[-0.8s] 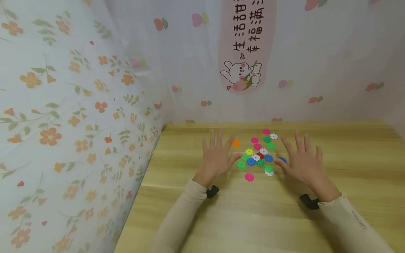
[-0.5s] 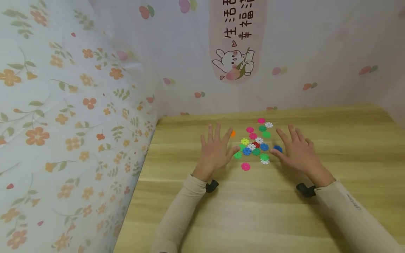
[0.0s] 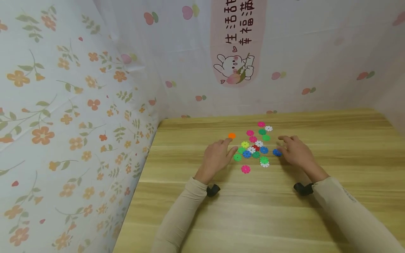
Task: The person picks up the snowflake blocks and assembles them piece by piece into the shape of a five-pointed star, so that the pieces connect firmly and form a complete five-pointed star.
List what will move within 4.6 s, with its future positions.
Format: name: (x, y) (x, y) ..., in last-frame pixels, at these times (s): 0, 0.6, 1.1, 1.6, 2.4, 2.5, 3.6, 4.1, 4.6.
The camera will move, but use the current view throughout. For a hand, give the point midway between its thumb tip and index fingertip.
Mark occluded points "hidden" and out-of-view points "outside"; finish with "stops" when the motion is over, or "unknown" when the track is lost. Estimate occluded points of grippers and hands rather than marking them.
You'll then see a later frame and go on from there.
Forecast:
blue snowflake block: (277, 153) (277, 153) (274, 156) (259, 152) (250, 150) (249, 150) (241, 146) stops
left hand: (237, 145) (240, 148) (242, 148) (245, 149) (251, 152) (251, 153) (244, 150) stops
right hand: (280, 143) (279, 152) (277, 153) (263, 151) (254, 149) (254, 150) (266, 153) (265, 159) (264, 161)

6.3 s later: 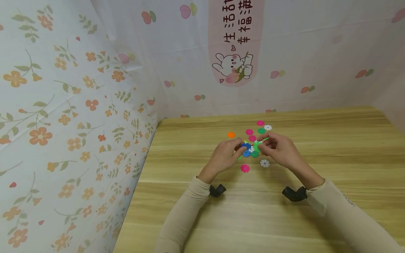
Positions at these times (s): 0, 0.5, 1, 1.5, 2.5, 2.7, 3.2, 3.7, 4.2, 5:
right hand: (261, 145) (259, 143) (259, 142) (258, 143) (257, 147) (261, 148) (268, 157) (265, 162) stops

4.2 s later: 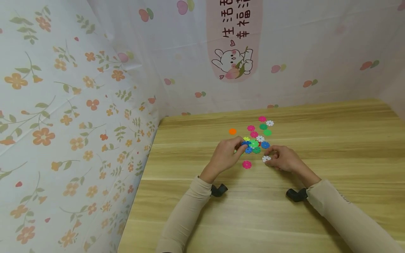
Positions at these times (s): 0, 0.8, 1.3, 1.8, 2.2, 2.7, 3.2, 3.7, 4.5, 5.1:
blue snowflake block: (246, 144) (247, 144) (246, 144) (246, 145) (248, 146) (248, 145) (248, 146) (247, 146) (244, 148) (241, 170)
light green snowflake block: (254, 143) (254, 144) (254, 145) (253, 146) (255, 147) (254, 149) (254, 150) (252, 150) (251, 151) (247, 174)
white snowflake block: (266, 160) (267, 161) (264, 153) (263, 147) (261, 141) (256, 142) (254, 144) (251, 145) (251, 147) (248, 169)
left hand: (249, 148) (248, 147) (249, 147) (249, 147) (250, 149) (250, 149) (250, 150) (250, 150) (246, 149) (245, 168)
right hand: (268, 160) (270, 159) (269, 150) (268, 144) (266, 137) (260, 138) (259, 141) (257, 143) (261, 138) (257, 147)

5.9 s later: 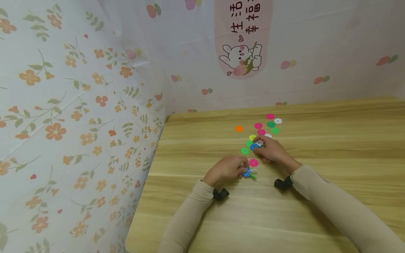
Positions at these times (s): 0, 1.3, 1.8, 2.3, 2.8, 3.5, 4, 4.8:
left hand: (250, 171) (253, 158) (256, 154) (257, 155) (252, 154) stops
right hand: (257, 146) (261, 152) (260, 155) (259, 158) (257, 155) (255, 160) (256, 163) (260, 164)

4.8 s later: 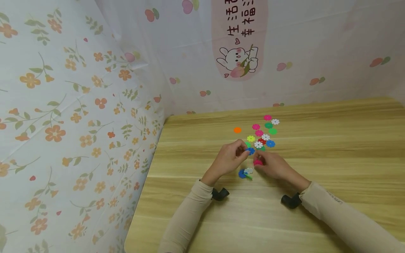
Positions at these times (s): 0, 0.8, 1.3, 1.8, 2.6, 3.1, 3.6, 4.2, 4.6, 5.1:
blue snowflake block: (251, 151) (253, 152) (255, 154) (253, 151) (252, 151) (254, 150) (254, 150) (249, 145) stops
pink snowflake block: (258, 162) (259, 150) (258, 148) (259, 149) (259, 148) (259, 149) (259, 149) (257, 146) stops
right hand: (258, 164) (263, 147) (260, 147) (262, 147) (262, 146) (262, 147) (262, 147) (268, 142) (265, 142) (261, 144)

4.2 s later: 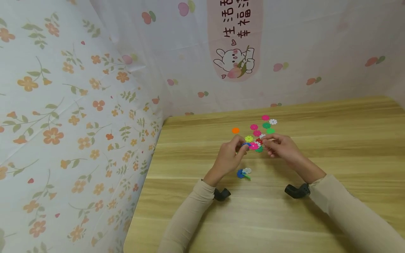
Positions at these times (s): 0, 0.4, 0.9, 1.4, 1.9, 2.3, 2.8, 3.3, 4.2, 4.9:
right hand: (265, 141) (263, 142) (259, 144) (259, 146) (260, 148) (263, 147) (261, 139) (259, 140) (259, 142) (256, 141)

